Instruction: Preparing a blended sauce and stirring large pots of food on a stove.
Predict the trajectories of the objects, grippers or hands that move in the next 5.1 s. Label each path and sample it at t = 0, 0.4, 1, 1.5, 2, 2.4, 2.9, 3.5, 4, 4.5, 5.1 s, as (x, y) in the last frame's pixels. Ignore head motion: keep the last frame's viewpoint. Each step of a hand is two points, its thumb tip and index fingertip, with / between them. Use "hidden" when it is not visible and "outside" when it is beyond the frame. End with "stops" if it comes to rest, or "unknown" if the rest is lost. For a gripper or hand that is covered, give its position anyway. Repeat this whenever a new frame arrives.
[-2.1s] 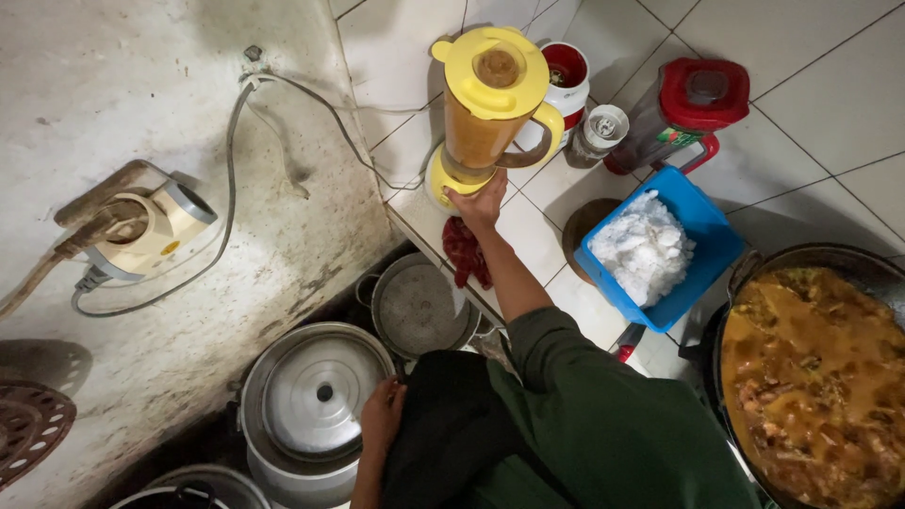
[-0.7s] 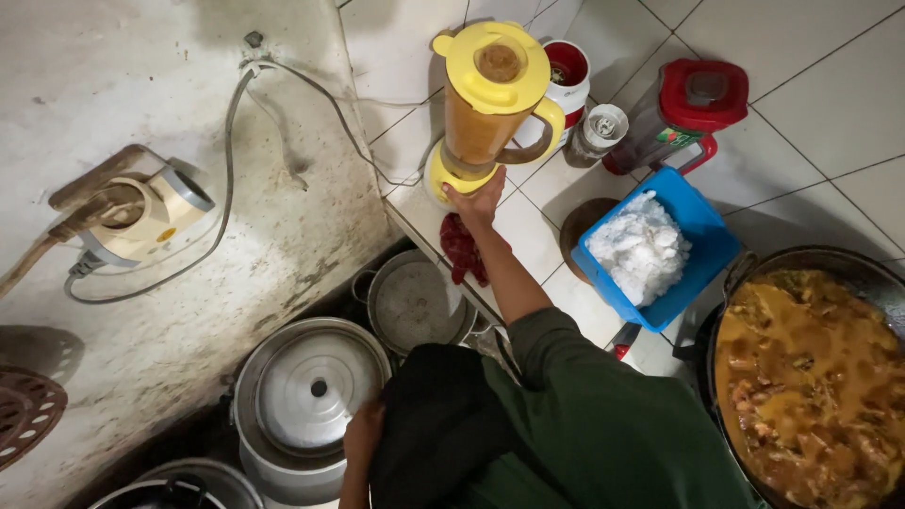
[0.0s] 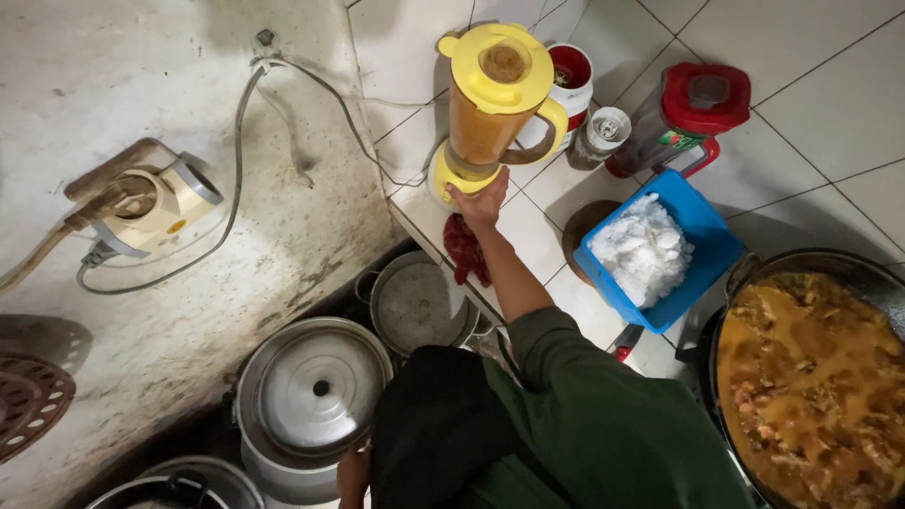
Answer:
left hand: (372, 440)/(364, 436) (373, 435)/(365, 434) (374, 436)/(366, 433) (373, 437)/(366, 436) (375, 440)/(368, 435) (375, 438)/(368, 431) (378, 439)/(369, 435) (392, 439)/(386, 439) outside outside outside
right hand: (448, 186)/(499, 162) (448, 186)/(497, 162) (449, 186)/(505, 162) (449, 188)/(505, 162) (450, 187)/(500, 161) (451, 187)/(501, 161) (450, 187)/(502, 160) (448, 197)/(496, 166) (355, 439)/(340, 428) outside outside

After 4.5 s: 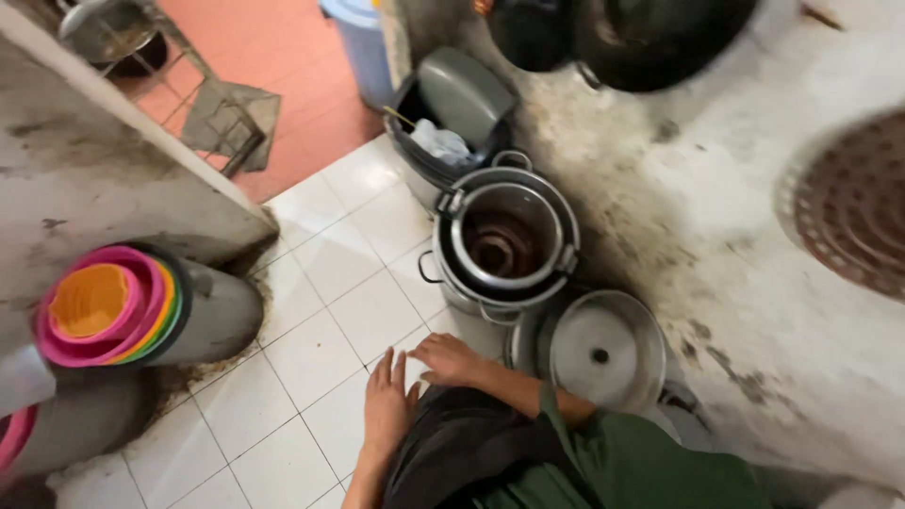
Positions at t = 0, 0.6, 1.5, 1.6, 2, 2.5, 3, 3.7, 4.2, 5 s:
left hand: (417, 385)/(401, 353) (341, 180)/(320, 138) outside outside outside outside outside outside outside outside
right hand: (425, 379)/(408, 352) (348, 168)/(339, 130) outside outside outside outside outside outside outside outside

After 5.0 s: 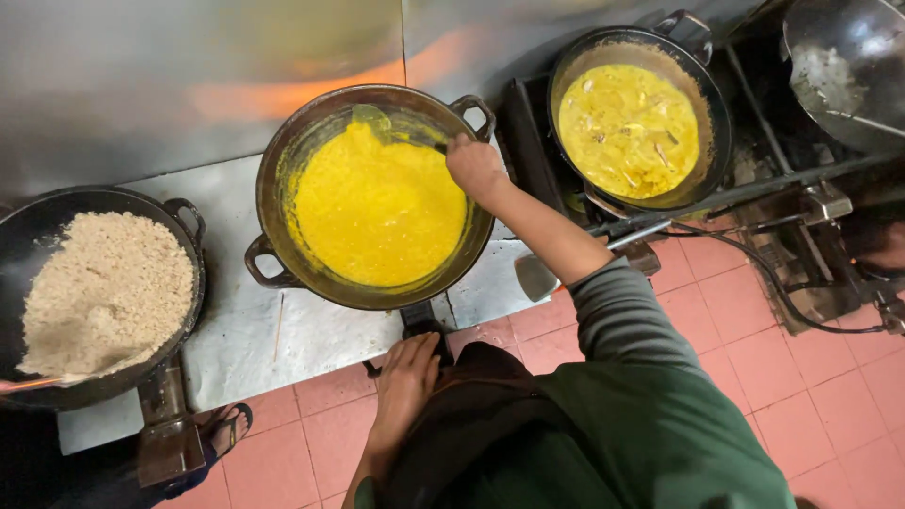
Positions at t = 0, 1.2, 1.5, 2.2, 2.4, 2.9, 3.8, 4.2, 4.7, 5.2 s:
dark metal spatula with brown handle, coated in yellow sauce: (424, 141) (374, 222) (431, 185) (381, 119) (395, 142) (450, 141) (478, 251) (354, 252) (483, 194) (504, 201)
left hand: (433, 356)/(431, 332) (277, 290)/(259, 280) (278, 292)/(260, 282) (279, 304)/(255, 289) (293, 302)/(269, 283) (383, 338)/(368, 310) (358, 338)/(343, 312) (369, 349)/(356, 322) (377, 352)/(366, 323) (387, 347)/(379, 318)
right hand: (459, 156)/(459, 148) (411, 254)/(408, 260) (504, 211)/(488, 193) (430, 120)/(415, 108) (437, 142)/(427, 134) (477, 154)/(484, 151) (517, 246)/(518, 239) (384, 286)/(380, 272) (531, 237)/(524, 210) (521, 232)/(529, 226)

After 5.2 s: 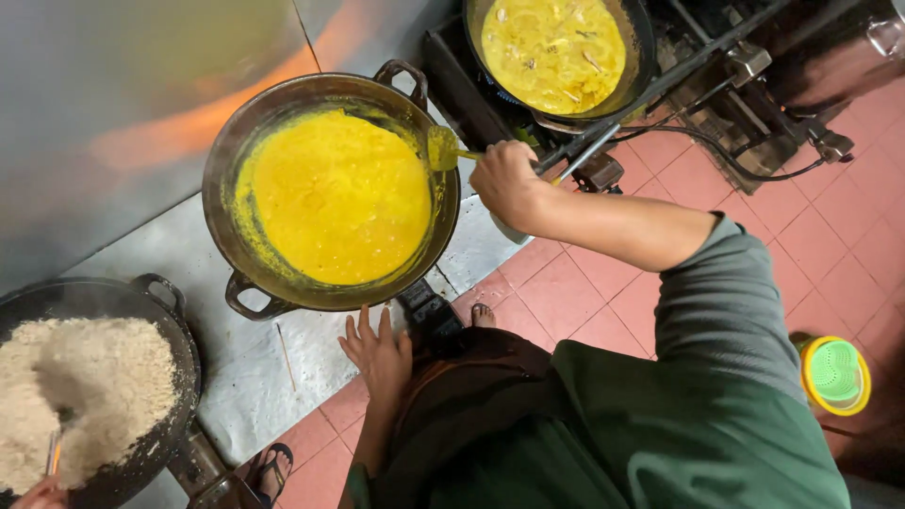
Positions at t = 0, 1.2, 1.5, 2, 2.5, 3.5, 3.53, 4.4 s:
dark metal spatula with brown handle, coated in yellow sauce: (467, 154) (370, 227) (393, 211) (434, 127) (312, 107) (380, 106) (380, 109) (447, 201)
left hand: (404, 335)/(386, 310) (391, 352)/(368, 332) (398, 348)/(377, 326) (403, 342)/(382, 321) (391, 339)/(367, 324) (403, 332)/(377, 317) (402, 332)/(376, 317) (390, 338)/(364, 322)
right hand: (493, 179)/(499, 170) (406, 247)/(409, 246) (441, 230)/(443, 245) (480, 137)/(481, 127) (367, 80)/(349, 75) (338, 18)/(337, 20) (336, 16)/(335, 20) (484, 166)/(474, 173)

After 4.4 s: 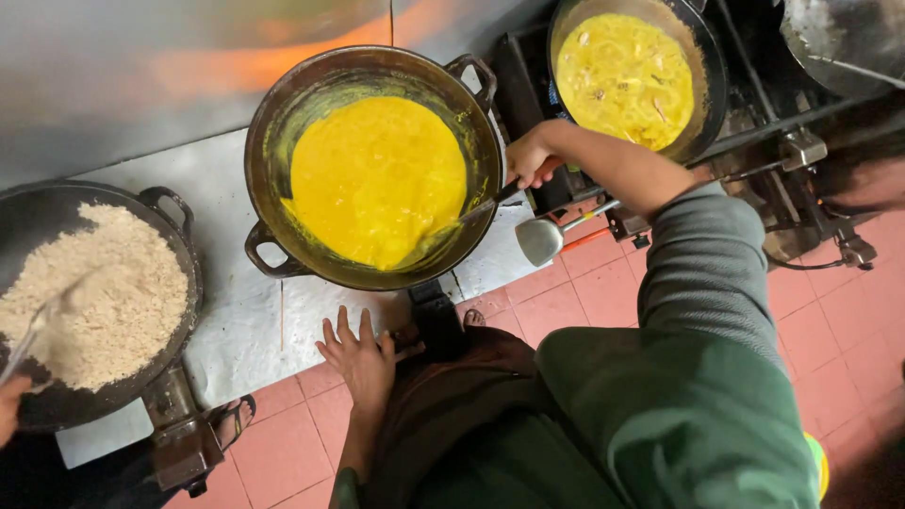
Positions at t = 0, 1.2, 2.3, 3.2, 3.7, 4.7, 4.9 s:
dark metal spatula with brown handle, coated in yellow sauce: (475, 212) (459, 168) (483, 172) (442, 170) (405, 210) (474, 224) (474, 224)
left hand: (386, 335)/(365, 313) (397, 352)/(381, 326) (411, 350)/(397, 321) (400, 356)/(383, 329) (392, 357)/(375, 332) (479, 340)/(474, 313) (563, 353)/(566, 325)
right hand: (521, 188)/(509, 191) (499, 211)/(498, 191) (528, 223)/(525, 198) (500, 222)/(485, 194) (426, 235)/(426, 222) (547, 289)/(551, 255) (615, 345)/(619, 330)

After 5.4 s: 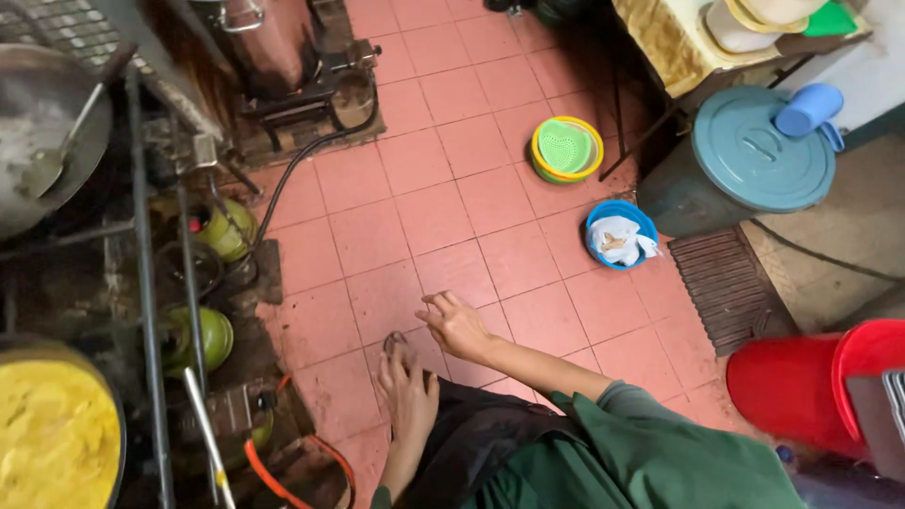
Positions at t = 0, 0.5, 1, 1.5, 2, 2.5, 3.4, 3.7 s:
left hand: (434, 376)/(417, 351) (395, 148)/(389, 122) (484, 4)/outside outside outside outside outside outside
right hand: (434, 327)/(419, 313) (443, 149)/(436, 134) (503, 15)/(497, 3) outside outside outside outside outside

